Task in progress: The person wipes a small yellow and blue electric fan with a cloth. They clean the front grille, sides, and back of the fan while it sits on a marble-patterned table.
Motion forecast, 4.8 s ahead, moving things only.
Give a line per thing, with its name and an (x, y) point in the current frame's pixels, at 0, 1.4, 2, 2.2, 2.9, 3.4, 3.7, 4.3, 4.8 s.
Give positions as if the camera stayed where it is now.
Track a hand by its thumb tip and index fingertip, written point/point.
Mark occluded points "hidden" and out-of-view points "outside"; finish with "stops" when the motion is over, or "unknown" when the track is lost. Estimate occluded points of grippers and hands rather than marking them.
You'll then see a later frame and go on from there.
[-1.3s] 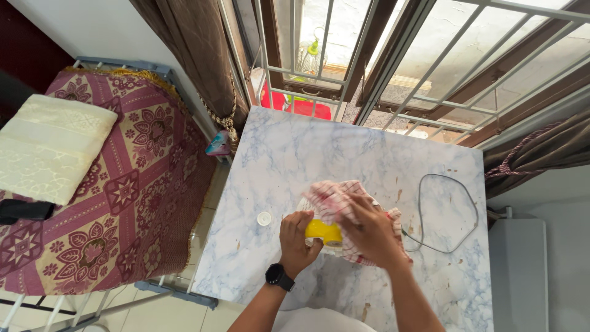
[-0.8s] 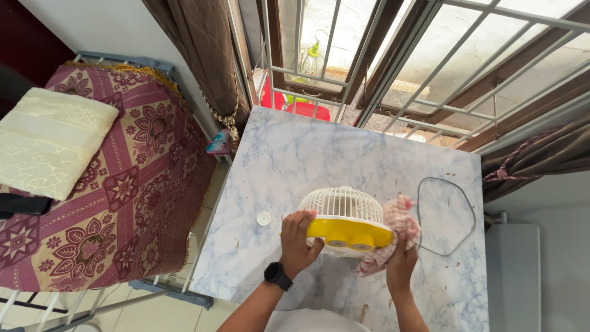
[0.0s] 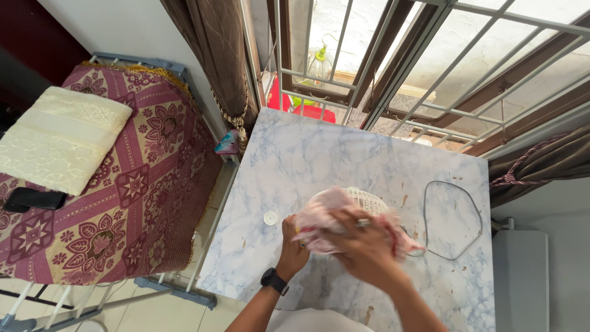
red and white checked cloth: (336, 221) (404, 235) (362, 214) (382, 209) (368, 221) (429, 245) (396, 239) (365, 241) (414, 213)
left hand: (312, 241)/(306, 222) (311, 240)/(302, 216) (311, 241)/(301, 216) (312, 241)/(302, 216) (312, 241)/(302, 218) (311, 248)/(291, 213) (323, 246)/(321, 207) (343, 234)/(342, 211) (326, 239)/(329, 225)
right hand: (337, 254)/(323, 234) (410, 236)/(406, 227) (349, 206)/(345, 204) (390, 205)/(380, 202) (367, 229)/(380, 219) (453, 252)/(442, 235) (409, 242)/(405, 222) (389, 260)/(404, 195) (431, 220)/(448, 202)

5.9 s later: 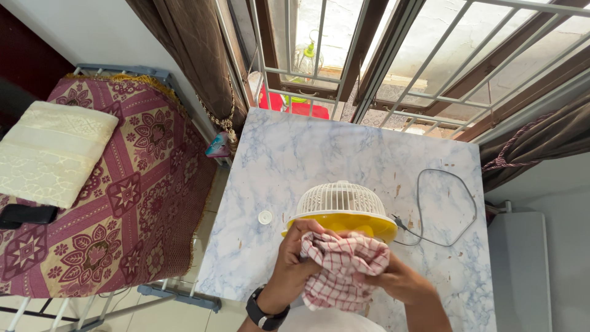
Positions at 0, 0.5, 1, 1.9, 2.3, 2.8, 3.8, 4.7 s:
red and white checked cloth: (341, 267) (371, 235) (347, 268) (380, 223) (370, 222) (354, 218) (386, 218) (331, 219)
left hand: (326, 263)/(322, 230) (358, 262)/(365, 241) (332, 226)/(334, 218) (323, 237)/(326, 207) (320, 234)/(324, 206) (321, 236)/(318, 209) (320, 234)/(314, 209) (324, 236)/(314, 210)
right hand: (357, 279)/(344, 236) (393, 233)/(362, 224) (362, 261)/(353, 244) (371, 239)/(382, 222) (367, 239)/(369, 220) (346, 236)/(355, 209) (384, 216)/(386, 201) (318, 241)/(322, 220)

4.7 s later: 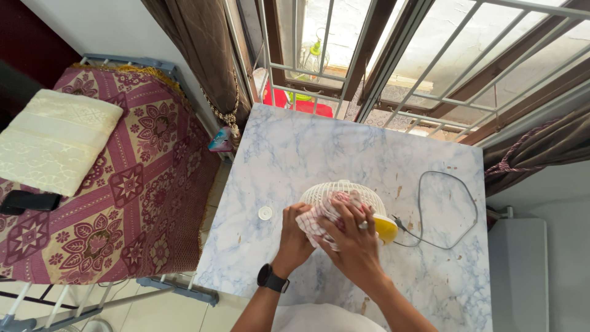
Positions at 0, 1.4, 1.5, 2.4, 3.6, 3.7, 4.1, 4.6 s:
red and white checked cloth: (332, 217) (380, 202) (388, 205) (352, 195) (398, 230) (384, 223) (398, 237) (401, 238)
right hand: (318, 239)/(323, 218) (386, 199)/(381, 190) (394, 199)/(387, 197) (358, 194)/(348, 182) (414, 235)/(400, 227) (391, 228)/(385, 220) (394, 250)/(401, 226) (397, 240)/(400, 228)

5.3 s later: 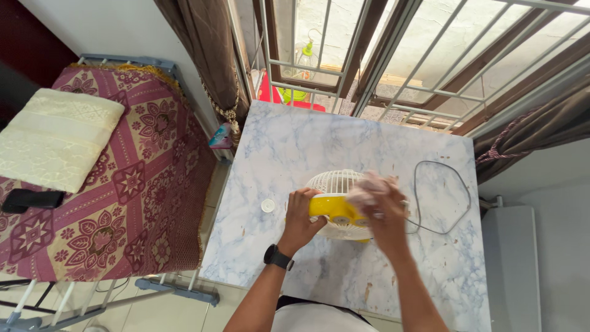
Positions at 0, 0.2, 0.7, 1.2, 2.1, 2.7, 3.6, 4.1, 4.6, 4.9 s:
red and white checked cloth: (373, 196) (340, 194) (336, 197) (367, 190) (379, 203) (385, 203) (391, 232) (402, 219) (397, 216) (398, 227)
right hand: (362, 206)/(363, 187) (334, 217)/(329, 201) (327, 215)/(326, 197) (351, 195)/(357, 178) (372, 210)/(382, 194) (377, 217)/(395, 197) (382, 238)/(393, 222) (397, 226)/(408, 214) (393, 228)/(414, 217) (396, 234)/(406, 225)

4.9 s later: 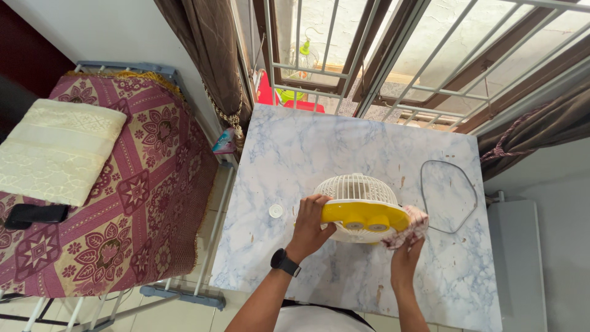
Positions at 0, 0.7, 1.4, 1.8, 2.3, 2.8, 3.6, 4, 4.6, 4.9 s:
red and white checked cloth: (409, 228) (412, 220) (401, 213) (408, 230) (409, 229) (413, 222) (400, 238) (387, 241) (372, 242) (390, 238)
right hand: (407, 235)/(417, 225) (412, 227)/(426, 215) (402, 229)/(428, 214) (407, 236)/(412, 227) (404, 235)/(416, 226) (408, 228)/(420, 219) (387, 241)/(412, 236) (372, 244)/(390, 241) (360, 247)/(380, 242) (372, 243)/(395, 240)

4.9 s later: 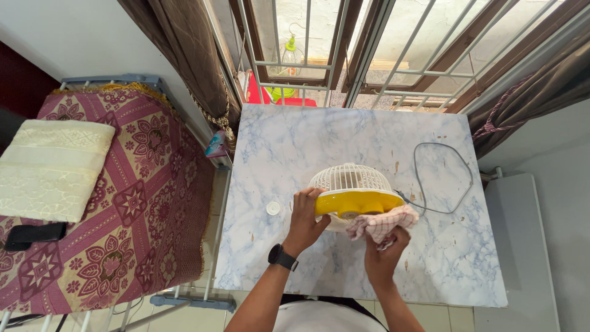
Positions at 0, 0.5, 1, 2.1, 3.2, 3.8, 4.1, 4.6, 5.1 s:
red and white checked cloth: (383, 225) (374, 229) (362, 234) (336, 240) (351, 240) (339, 240) (325, 243) (292, 236) (405, 221)
right hand: (367, 232)/(389, 227) (361, 238)/(381, 233) (352, 244)/(370, 235) (332, 236)/(332, 233) (354, 232)/(350, 227) (342, 231)/(338, 227) (335, 231)/(328, 233) (310, 231)/(309, 235) (400, 223)/(409, 224)

